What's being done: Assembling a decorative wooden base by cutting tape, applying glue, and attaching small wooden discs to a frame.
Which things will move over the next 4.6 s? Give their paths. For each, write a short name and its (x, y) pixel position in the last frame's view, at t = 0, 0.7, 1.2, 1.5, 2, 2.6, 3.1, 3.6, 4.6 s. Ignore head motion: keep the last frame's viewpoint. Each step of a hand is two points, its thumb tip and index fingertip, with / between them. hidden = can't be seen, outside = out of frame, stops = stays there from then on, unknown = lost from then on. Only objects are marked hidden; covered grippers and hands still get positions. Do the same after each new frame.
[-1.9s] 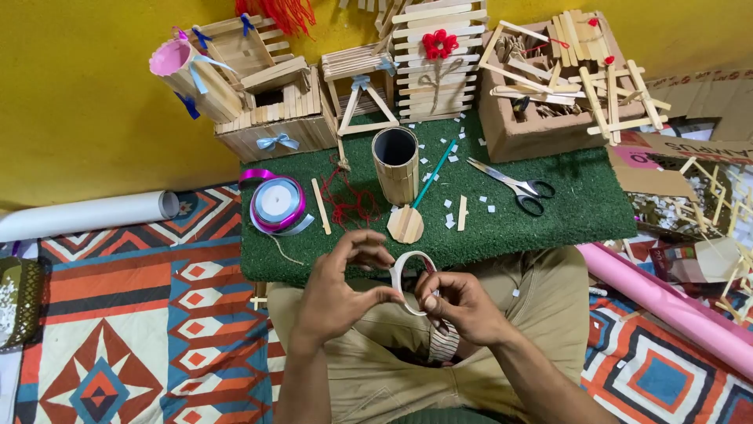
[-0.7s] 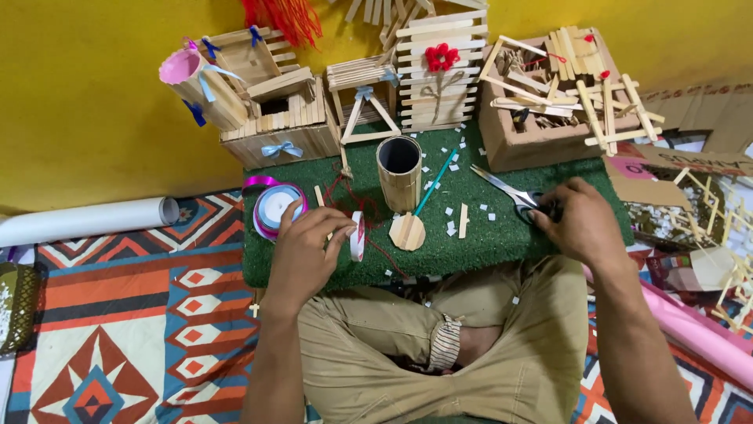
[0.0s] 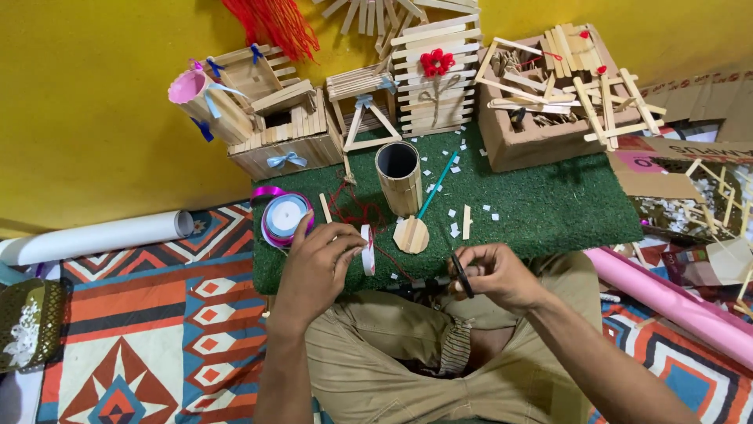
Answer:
white tape roll: (367, 250) (370, 255) (370, 259) (369, 261) (369, 253) (380, 231) (352, 216) stops
black-handled scissors: (456, 265) (409, 251) (395, 249) (400, 251) (392, 257) (510, 219) (525, 202) (518, 204) (518, 204)
stick-covered cylinder with dark interior: (399, 179) (399, 179) (399, 179) (399, 179) (399, 179) (399, 179) (399, 179) (398, 170) (392, 165)
left hand: (356, 248)/(363, 247) (364, 248)/(365, 247) (370, 252)/(366, 252) (365, 252)/(366, 238) (364, 276)/(342, 214) (388, 259)/(333, 201) (367, 242)/(317, 186) (418, 202)/(348, 152) (412, 205)/(355, 140)
right hand: (458, 285)/(460, 272) (444, 276)/(448, 239) (419, 269)/(424, 238) (424, 264)/(427, 245) (430, 275)/(422, 233) (500, 239)/(508, 236) (540, 231)/(547, 226) (447, 212)/(442, 177) (436, 201)/(435, 165)

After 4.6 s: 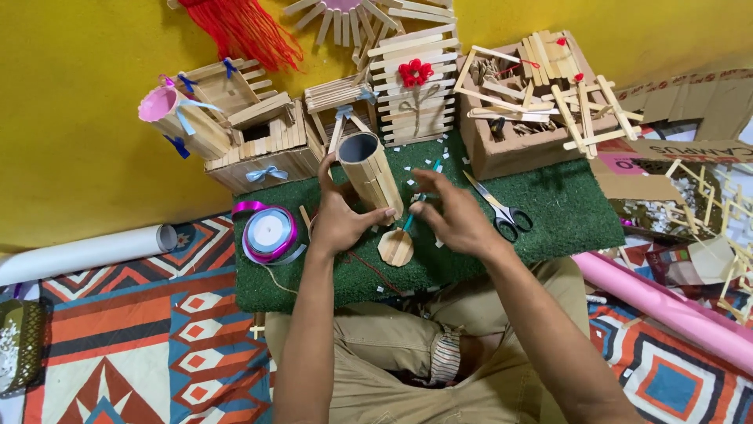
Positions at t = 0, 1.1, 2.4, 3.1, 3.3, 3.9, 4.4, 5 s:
short flat wooden stick: hidden (404, 256) (394, 272) (388, 261) (392, 264) (394, 262) stops
left hand: (393, 214)/(333, 151) (411, 279)/(397, 251) (406, 288)/(381, 238) (390, 267)/(389, 262) (392, 270)/(385, 260) (395, 269)/(386, 245) (397, 270)/(390, 248) (399, 272)/(394, 251)
right hand: (417, 210)/(414, 173) (418, 251)/(417, 241) (408, 282)/(410, 275) (417, 276)/(418, 278) stops

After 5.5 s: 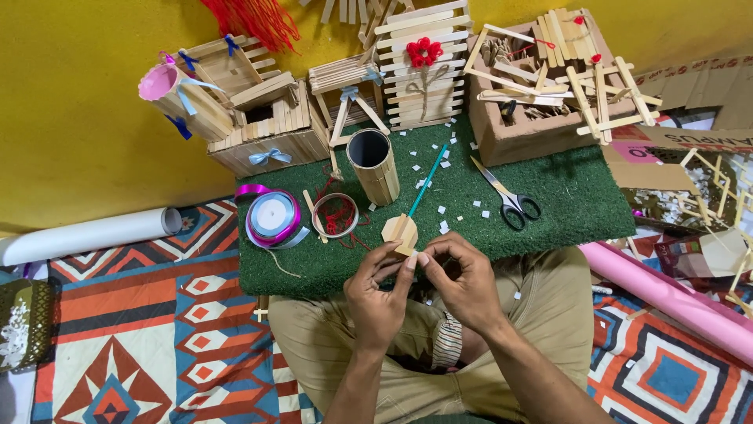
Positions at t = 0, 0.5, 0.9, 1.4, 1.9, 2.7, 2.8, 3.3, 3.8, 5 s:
short flat wooden stick: (405, 250) (406, 253) (404, 253) (404, 253) (407, 255) (402, 251) (402, 252) (403, 258) (403, 258) (417, 282)
left hand: (412, 260)/(401, 239) (413, 258)/(404, 242) (403, 257)/(393, 234) (415, 263)/(403, 239) (402, 255)/(391, 231) (405, 255)/(397, 238) (405, 257)/(397, 238) (400, 262)/(393, 243) (402, 273)/(392, 248) (417, 293)/(407, 275)
right hand: (419, 258)/(420, 262) (419, 260)/(423, 266) (420, 264)/(423, 258) (419, 264)/(415, 271) (426, 254)/(416, 262) (417, 260)/(417, 245) (415, 268)/(417, 258) (419, 268)/(416, 271) (419, 275)/(418, 268) (434, 293)/(442, 284)

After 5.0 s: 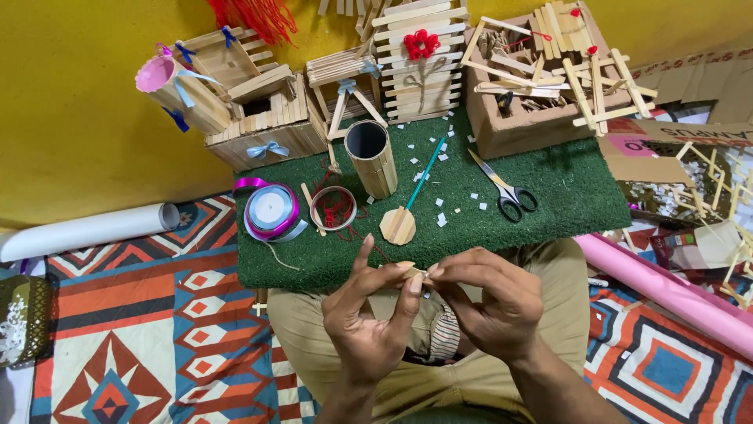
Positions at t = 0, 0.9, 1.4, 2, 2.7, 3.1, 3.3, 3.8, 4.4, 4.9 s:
short flat wooden stick: (415, 274) (416, 278) (414, 276) (414, 276) (402, 270) (406, 270) (402, 266) (418, 274) (421, 264) (415, 242)
left hand: (416, 286)/(406, 268) (418, 291)/(410, 277) (412, 288)/(402, 273) (414, 289)/(405, 277) (398, 280)/(385, 259) (408, 282)/(400, 264) (398, 275)/(388, 259) (416, 265)/(412, 232) (402, 251)/(406, 230) (411, 268)/(396, 206)
right hand: (433, 286)/(440, 277) (431, 287)/(434, 277) (425, 287)/(435, 279) (425, 289)/(435, 278) (429, 286)/(432, 278) (422, 282)/(426, 276) (424, 285)/(425, 282) (436, 248)/(421, 231) (434, 246)/(435, 246) (434, 232)/(434, 233)

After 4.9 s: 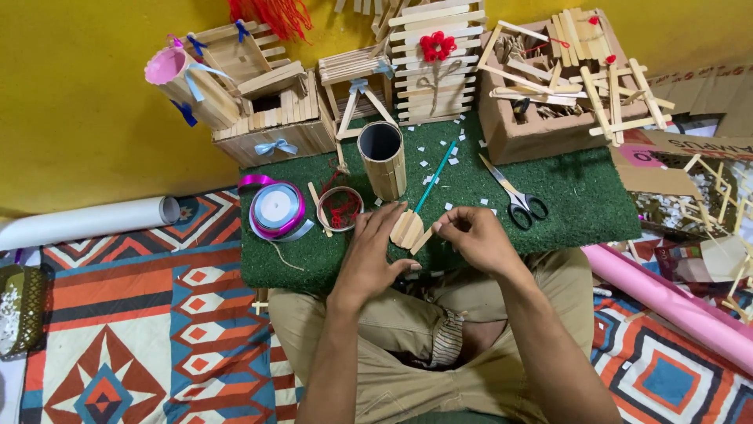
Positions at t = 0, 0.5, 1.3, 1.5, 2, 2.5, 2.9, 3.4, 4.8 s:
short flat wooden stick: (422, 240) (423, 237) (420, 236) (420, 236) (419, 232) (421, 220) stops
left hand: (417, 266)/(405, 203) (412, 256)/(408, 210) (410, 252)/(404, 207) (412, 253)/(404, 206) (414, 249)/(397, 202) (415, 246)/(389, 199) (417, 249)/(384, 199) (417, 250)/(382, 200) (420, 252)/(373, 201)
right hand: (442, 231)/(441, 232) (440, 223)/(441, 227) (437, 221)/(437, 222) (434, 220)/(436, 221) (430, 213)/(433, 212) (427, 231)/(423, 215) (428, 222)/(429, 210) (427, 222)/(429, 219) (428, 225)/(430, 222)

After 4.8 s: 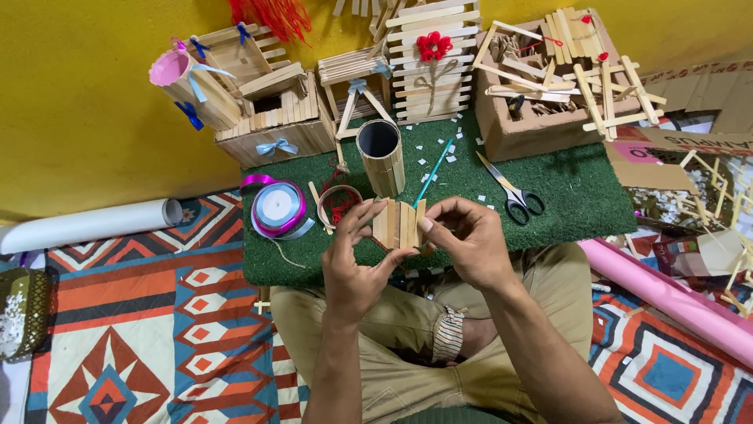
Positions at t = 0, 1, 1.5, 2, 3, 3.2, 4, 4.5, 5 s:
black-handled scissors: (511, 190) (511, 190) (511, 190) (513, 198) (460, 299) (456, 318) (444, 328) (443, 334) (438, 332)
round wooden stick disc: (397, 225) (398, 233) (365, 236) (365, 253) (386, 278) (390, 288) (401, 314) (395, 318) (390, 315)
short flat wooden stick: (420, 221) (421, 230) (367, 223) (356, 235) (389, 268) (394, 283) (401, 317) (397, 322) (388, 318)
left hand: (416, 249)/(369, 200) (435, 273)/(372, 198) (369, 236)/(361, 237) (364, 247)/(360, 229) (394, 281)/(391, 268) (403, 295)/(397, 283) (415, 332)/(403, 313) (414, 334)/(398, 320) (412, 331)/(396, 318)
right hand: (424, 223)/(426, 220) (424, 235)/(424, 231) (464, 198)/(473, 185) (514, 215)/(532, 202) (449, 321)/(445, 313) (445, 367)/(437, 301) (449, 357)/(478, 318) (452, 358)/(474, 321) (452, 357)/(478, 325)

